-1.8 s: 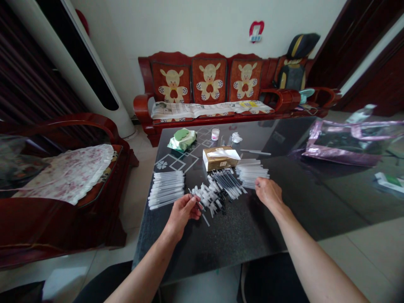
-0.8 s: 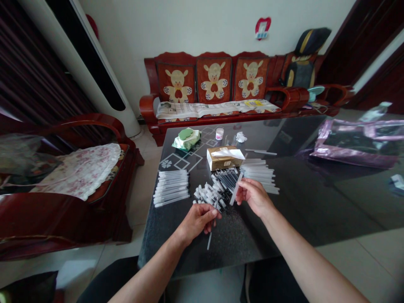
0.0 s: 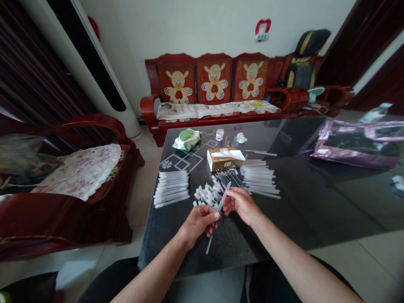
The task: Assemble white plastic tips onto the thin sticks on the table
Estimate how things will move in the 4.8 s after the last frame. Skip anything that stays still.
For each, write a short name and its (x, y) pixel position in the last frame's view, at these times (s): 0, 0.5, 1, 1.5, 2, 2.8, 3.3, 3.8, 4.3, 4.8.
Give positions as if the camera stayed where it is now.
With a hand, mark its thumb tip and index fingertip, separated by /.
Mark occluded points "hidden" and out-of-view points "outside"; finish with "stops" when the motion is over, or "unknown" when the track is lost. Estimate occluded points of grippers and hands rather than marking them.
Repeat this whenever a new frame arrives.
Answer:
translucent white pen barrel: (223, 198) (217, 212) (200, 200) (197, 199) (198, 202) stops
thin pen refill: (211, 236) (218, 253) hidden hidden hidden hidden hidden hidden hidden hidden
left hand: (221, 213)/(219, 220) (219, 209)/(222, 219) (198, 196)/(200, 197) (202, 197)/(202, 198) (208, 202)/(206, 201) stops
right hand: (226, 191)/(226, 197) (218, 200)/(220, 208) (228, 214)/(231, 214) (226, 210)/(227, 211) (224, 202)/(221, 202) (222, 204)/(220, 201) (221, 205)/(219, 202) (221, 205)/(219, 202) (219, 202)/(218, 205) (219, 202)/(218, 207)

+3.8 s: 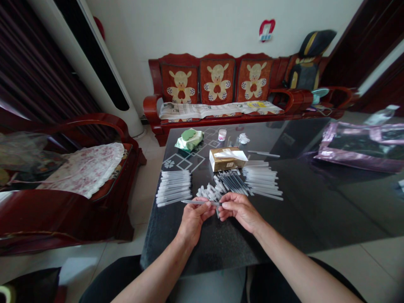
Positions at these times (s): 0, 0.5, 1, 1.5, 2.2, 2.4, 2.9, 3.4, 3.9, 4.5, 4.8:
translucent white pen barrel: (201, 203) (200, 203) (200, 203) (200, 203) (201, 203) (200, 203) (202, 203) (221, 192) (223, 189) (217, 200) (213, 201)
left hand: (211, 202)/(208, 201) (211, 203)/(208, 202) (211, 203)/(208, 202) (212, 203)/(209, 202) (211, 203)/(209, 202) (211, 203)/(208, 203) (212, 203)/(208, 203) (207, 204)/(207, 197) (201, 197)/(203, 192) (189, 185)/(190, 187) (193, 186)/(194, 189)
right hand: (224, 205)/(222, 202) (222, 202)/(220, 206) (222, 203)/(221, 207) (221, 203)/(220, 209) (222, 200)/(220, 213) (219, 207)/(219, 208) (220, 204)/(220, 213) (226, 200)/(225, 206) (228, 195)/(226, 200) (223, 204)/(221, 211) (223, 205)/(221, 212)

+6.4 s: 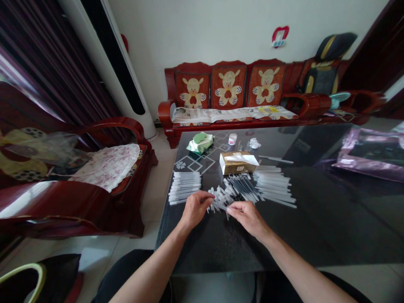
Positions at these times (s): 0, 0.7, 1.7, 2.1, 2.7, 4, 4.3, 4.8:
translucent white pen barrel: (222, 206) (187, 177) hidden hidden hidden hidden hidden hidden
left hand: (215, 200)/(218, 199) (184, 181)/(186, 181) (217, 207)/(222, 207) (218, 210)/(223, 209) (220, 210)/(226, 209) (220, 199)/(219, 204) (217, 197)/(216, 201) (215, 196)/(216, 198)
right hand: (229, 209)/(231, 218) (233, 204)/(232, 214) (255, 203)/(252, 204) (280, 195)/(277, 195) (285, 203)/(279, 202) (261, 197)/(257, 193) (261, 197)/(258, 197) (252, 212)/(253, 213)

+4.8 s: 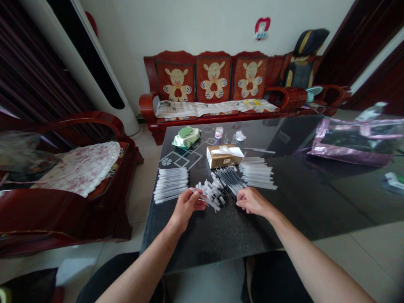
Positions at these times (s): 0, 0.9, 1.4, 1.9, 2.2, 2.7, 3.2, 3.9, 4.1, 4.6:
translucent white pen barrel: (206, 199) (205, 199) (191, 187) (187, 185) (195, 190) (207, 196) (199, 195) (202, 194) stops
thin pen refill: hidden (234, 185) (233, 184) (222, 193) (220, 196) hidden hidden hidden hidden hidden
left hand: (201, 191)/(202, 193) (200, 191)/(202, 193) (184, 184)/(185, 183) (180, 182)/(181, 182) (189, 185)/(191, 186) (199, 192)/(201, 192) (193, 189)/(194, 189) (196, 190)/(197, 190) stops
right hand: (238, 202)/(239, 204) (241, 190)/(240, 194) (242, 188)/(243, 191) (237, 196)/(239, 199) (234, 198)/(236, 201) (230, 195)/(232, 200) (237, 205)/(239, 206) (224, 202)/(224, 198) stops

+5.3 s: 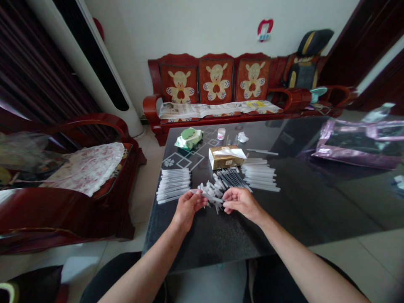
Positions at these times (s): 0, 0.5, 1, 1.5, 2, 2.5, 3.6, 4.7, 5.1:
translucent white pen barrel: (206, 196) (207, 196) (206, 196) (207, 196) (206, 196) (206, 196) (207, 197) (232, 196) (214, 198)
translucent pen cap: hidden hidden hidden hidden hidden hidden hidden (197, 196) (192, 190)
left hand: (202, 192)/(202, 192) (201, 191)/(201, 192) (202, 191)/(201, 192) (201, 191)/(201, 192) (201, 191)/(201, 192) (201, 191)/(201, 191) (204, 193)/(204, 192) (199, 196)/(197, 195) (189, 185)/(188, 186)
right hand: (224, 205)/(225, 200) (224, 200)/(224, 202) (223, 200)/(223, 206) (224, 201)/(225, 203) (223, 200)/(224, 203) (224, 196)/(225, 205) (223, 201)/(223, 206) (228, 194)/(229, 198) (224, 202)/(225, 205)

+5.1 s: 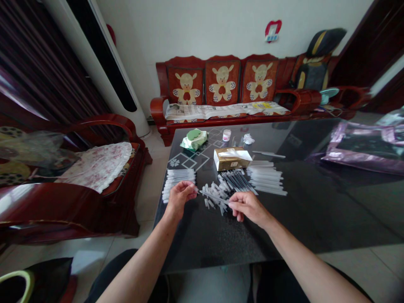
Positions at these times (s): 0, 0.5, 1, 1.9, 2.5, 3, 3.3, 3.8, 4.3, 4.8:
translucent white pen barrel: (219, 199) (219, 201) (215, 200) (214, 205) (215, 202) (217, 207) (180, 188) (182, 181) hidden hidden
translucent pen cap: (197, 190) (203, 193) (206, 195) (206, 199) (205, 195) hidden hidden hidden hidden hidden
left hand: (195, 185)/(193, 186) (201, 188)/(199, 187) (204, 190)/(208, 188) (201, 192)/(205, 189) (203, 189)/(206, 187) (215, 211)/(222, 211) (182, 190)/(185, 191) (181, 185)/(184, 183) (203, 196)/(208, 193) (205, 197)/(210, 197)
right hand: (229, 204)/(230, 207) (226, 203)/(225, 206) (220, 205)/(219, 211) (217, 204)/(215, 214) (219, 201)/(216, 212) (219, 204)/(220, 217) (225, 199)/(223, 209) (230, 196)/(228, 205) (272, 184)/(270, 185) (273, 192)/(270, 191)

